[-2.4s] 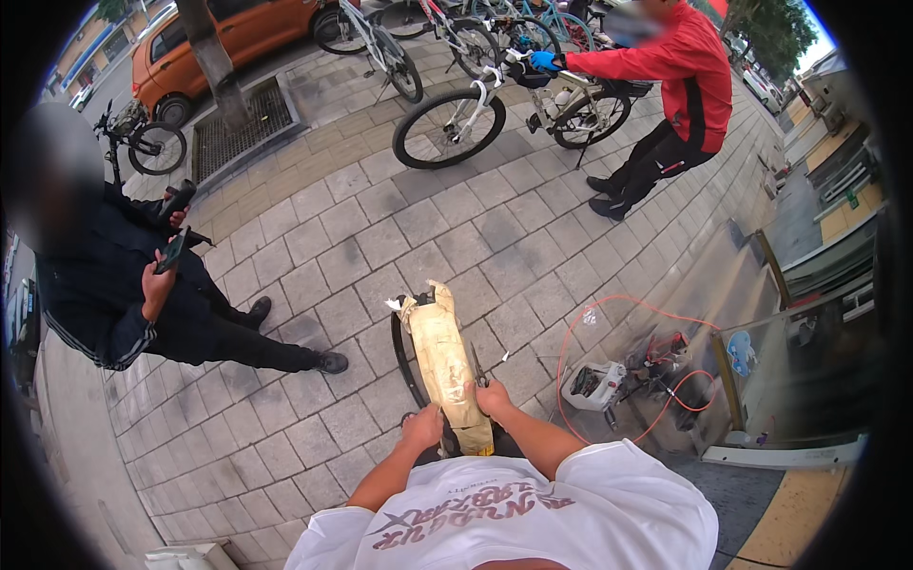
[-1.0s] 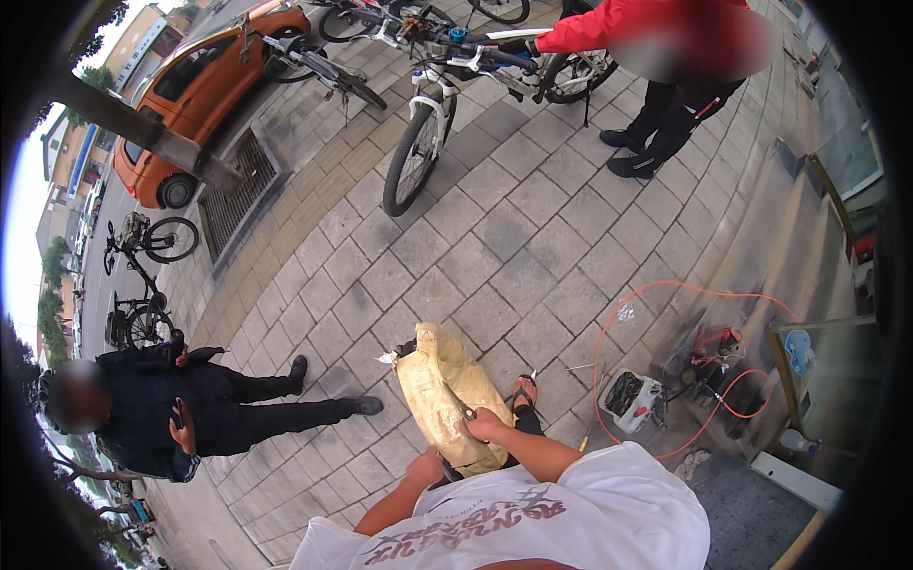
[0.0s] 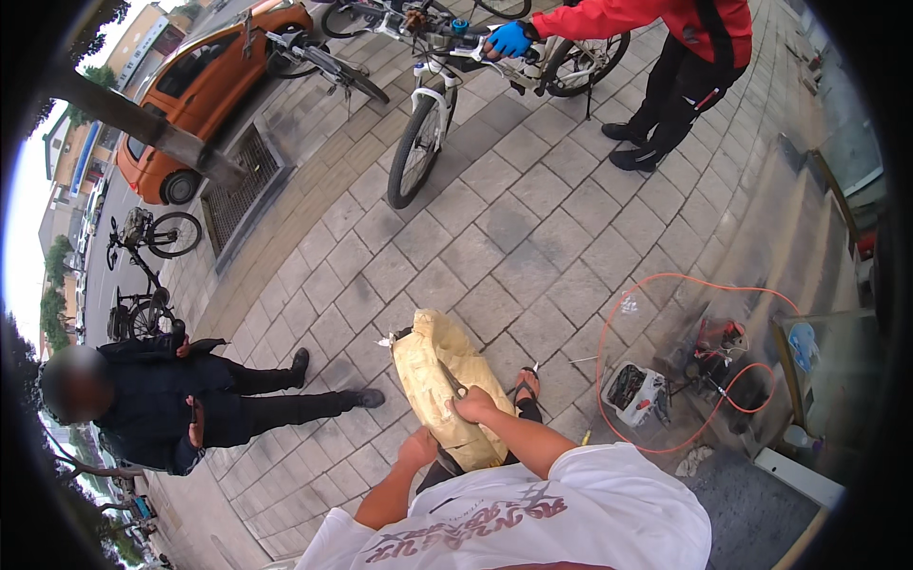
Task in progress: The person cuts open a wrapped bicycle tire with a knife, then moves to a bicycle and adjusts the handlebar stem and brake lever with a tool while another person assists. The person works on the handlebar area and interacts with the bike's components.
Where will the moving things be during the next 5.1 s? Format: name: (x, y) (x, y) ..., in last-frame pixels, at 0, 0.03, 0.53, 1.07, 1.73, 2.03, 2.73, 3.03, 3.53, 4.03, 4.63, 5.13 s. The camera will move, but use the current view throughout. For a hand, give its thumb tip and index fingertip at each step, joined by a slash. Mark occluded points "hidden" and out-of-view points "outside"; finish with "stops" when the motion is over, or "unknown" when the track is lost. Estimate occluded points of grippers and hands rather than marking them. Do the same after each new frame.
large metal scissors: (455, 385) (454, 384) (465, 393) (466, 424) (473, 440) (471, 437) (473, 435) (472, 432) (475, 429) (472, 436) (475, 429) (478, 422)
left hand: (433, 438)/(428, 435) (432, 436)/(427, 434) (424, 433)/(420, 431) (444, 422)/(440, 425) (457, 419)/(454, 422) (456, 417)/(451, 421) (460, 420)/(457, 422) (460, 419)/(457, 421) (461, 421)/(459, 421) (459, 421)/(456, 424) (459, 411)/(457, 409) (455, 412)/(454, 413)
right hand: (450, 404)/(468, 401) (449, 402)/(467, 400) (448, 399)/(471, 411) (454, 431)/(473, 446) (463, 444)/(479, 460) (459, 441)/(476, 457) (460, 435)/(474, 453) (460, 432)/(473, 447) (466, 434)/(475, 446) (466, 443)/(476, 455) (466, 437)/(478, 446) (467, 427)/(481, 438)

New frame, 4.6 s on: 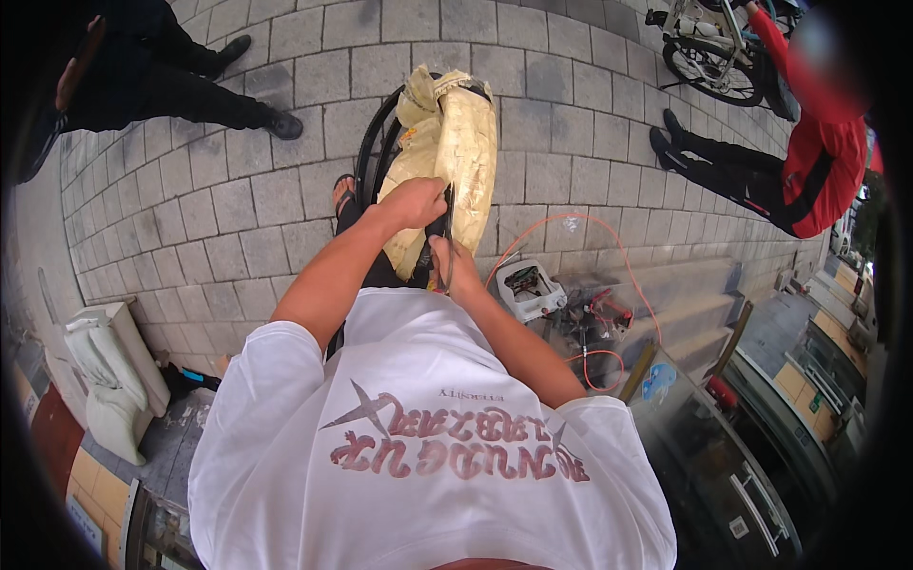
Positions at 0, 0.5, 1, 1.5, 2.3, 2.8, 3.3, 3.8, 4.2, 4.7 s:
large metal scissors: (448, 234) (447, 227) (448, 228) (444, 223) (446, 224) (451, 200) (449, 198) (450, 199) (458, 194) (450, 188)
right hand: (434, 237)/(434, 254) (434, 225)/(435, 246) (433, 228)/(437, 243) (431, 222)/(433, 239) (433, 226)/(430, 243) (438, 203)/(435, 223) (436, 200)/(434, 222) (440, 199)/(440, 221) (446, 187)/(448, 219) (442, 182)/(437, 213)

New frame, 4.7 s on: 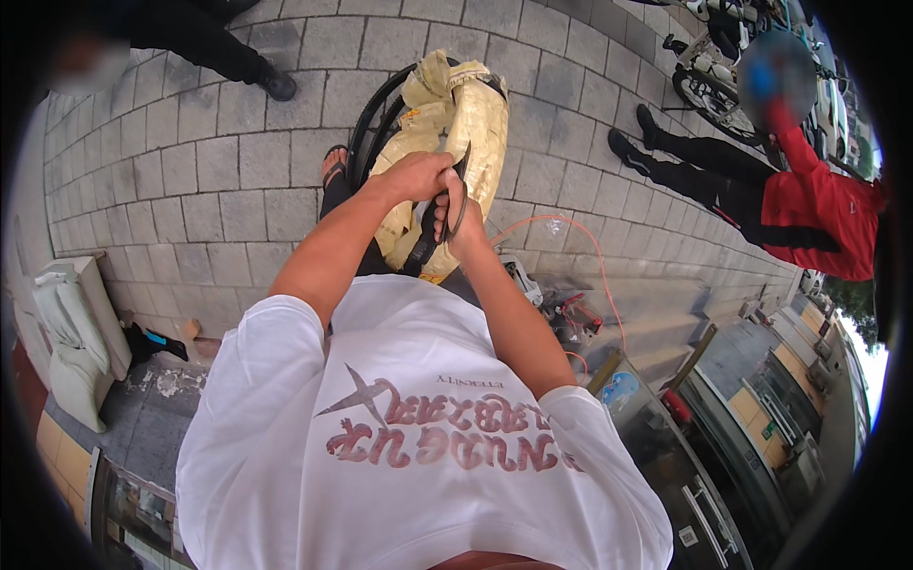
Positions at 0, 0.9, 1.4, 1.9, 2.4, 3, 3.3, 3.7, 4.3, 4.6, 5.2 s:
bundle of bicycle tires in yellow wrapping: (444, 154) (435, 161) (434, 160) (438, 162) (440, 165) (438, 167) stops
large metal scissors: (458, 180) (459, 171) (463, 167) (477, 166) (463, 165) (461, 155) (464, 152) (461, 148) (462, 150) (459, 151) (458, 139)
left hand: (448, 177)/(440, 173) (440, 173)/(429, 173) (442, 174)/(430, 171) (457, 148)/(445, 141) (452, 151)/(446, 143) (450, 149)/(444, 143) (444, 150)/(438, 145) (444, 147)/(434, 145) stops
right hand: (452, 173)/(440, 203) (459, 159)/(452, 192) (464, 156)/(457, 189) (478, 143)/(474, 181) (463, 152)/(449, 189) (462, 142)/(451, 176) (464, 143)/(456, 174) (462, 137)/(454, 167) (458, 138)/(451, 172) (458, 141)/(449, 176) (459, 127)/(449, 159)

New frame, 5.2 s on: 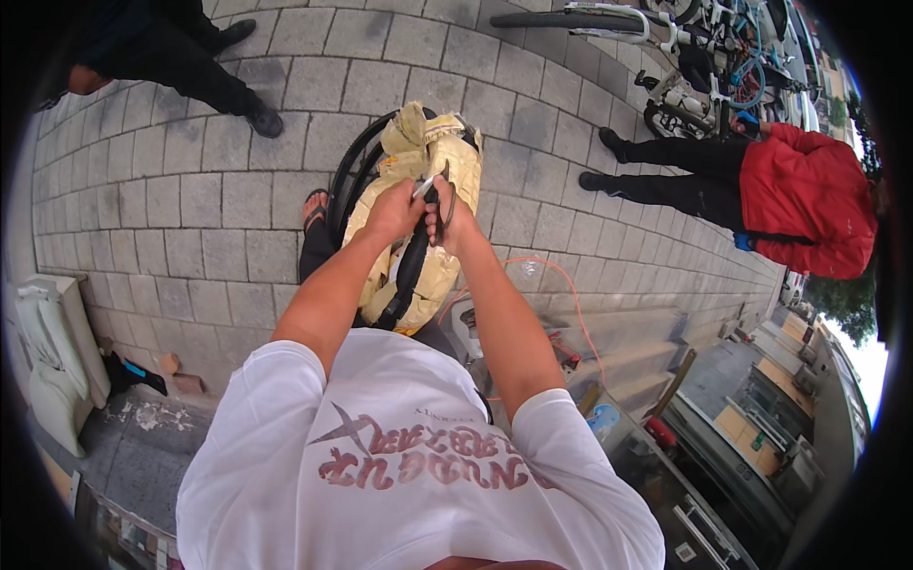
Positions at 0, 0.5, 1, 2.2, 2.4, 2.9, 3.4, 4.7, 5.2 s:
bundle of bicycle tires in yellow wrapping: (412, 218) (412, 217) (409, 222) (407, 219) (406, 220) (408, 221) (402, 222) (394, 223) (392, 221)
large metal scissors: (438, 190) (436, 187) (439, 186) (443, 169) (446, 162) (439, 163) (435, 155) (479, 157) (455, 216)
left hand: (421, 197)/(410, 197) (416, 202)/(407, 200) (415, 198)/(405, 198) (404, 204)/(394, 204) (405, 202)/(395, 202) (397, 203)/(386, 207) (386, 198)/(375, 203) (349, 206)/(352, 213) (353, 212)/(342, 215)
right hand: (439, 178)/(429, 210) (438, 170)/(429, 203) (439, 169)/(432, 198) (448, 157)/(433, 191) (448, 146)/(432, 182) (434, 152)/(422, 180) (427, 143)/(418, 164) (462, 148)/(460, 174) (431, 208)/(437, 230)

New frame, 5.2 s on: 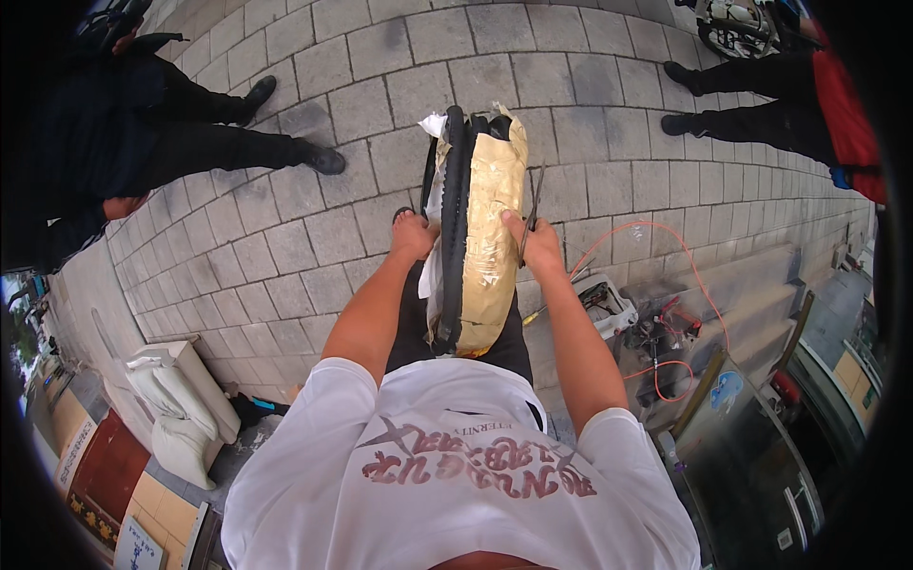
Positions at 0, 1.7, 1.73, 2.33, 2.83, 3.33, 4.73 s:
large metal scissors: (534, 214) (494, 201) (494, 201) (492, 198) (493, 199) hidden (492, 197)
left hand: (434, 229)/(425, 234) (431, 208)/(432, 220) stops
right hand: (504, 214)/(520, 231) (467, 227)/(505, 225) stops

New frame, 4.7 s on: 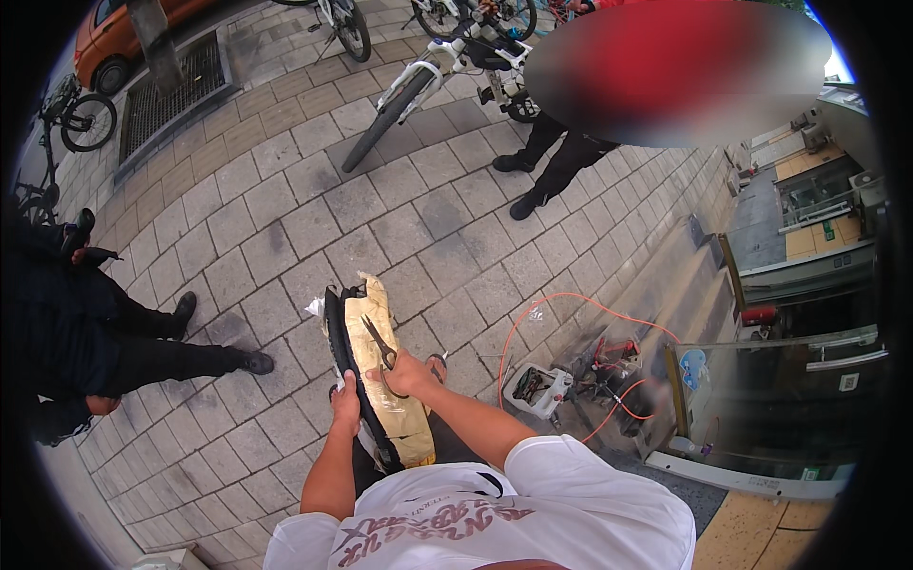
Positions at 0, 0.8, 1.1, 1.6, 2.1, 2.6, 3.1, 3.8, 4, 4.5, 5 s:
bundle of bicycle tires in yellow wrapping: (377, 373) (376, 374) (375, 374) (382, 370) (444, 308) (511, 253) (510, 232) stops
large metal scissors: (382, 346) (391, 343) (388, 341) (417, 358) (481, 316) (537, 273) hidden hidden hidden hidden hidden
left hand: (346, 373)/(350, 384) (346, 375)/(357, 384) (345, 372)/(353, 383) (362, 366)/(366, 375) (431, 308)/(435, 314) (502, 244)/(499, 260) (487, 62)/(484, 69) (476, 54)/(477, 64) (476, 54)/(479, 63) (479, 63)/(482, 64) (481, 63)/(483, 65)
right hand: (369, 374)/(404, 360) (372, 370)/(402, 360) (372, 368)/(401, 360) (398, 356)/(410, 369) (467, 312)/(461, 321) (528, 258)/(517, 273) (534, 241)/(520, 257) stops

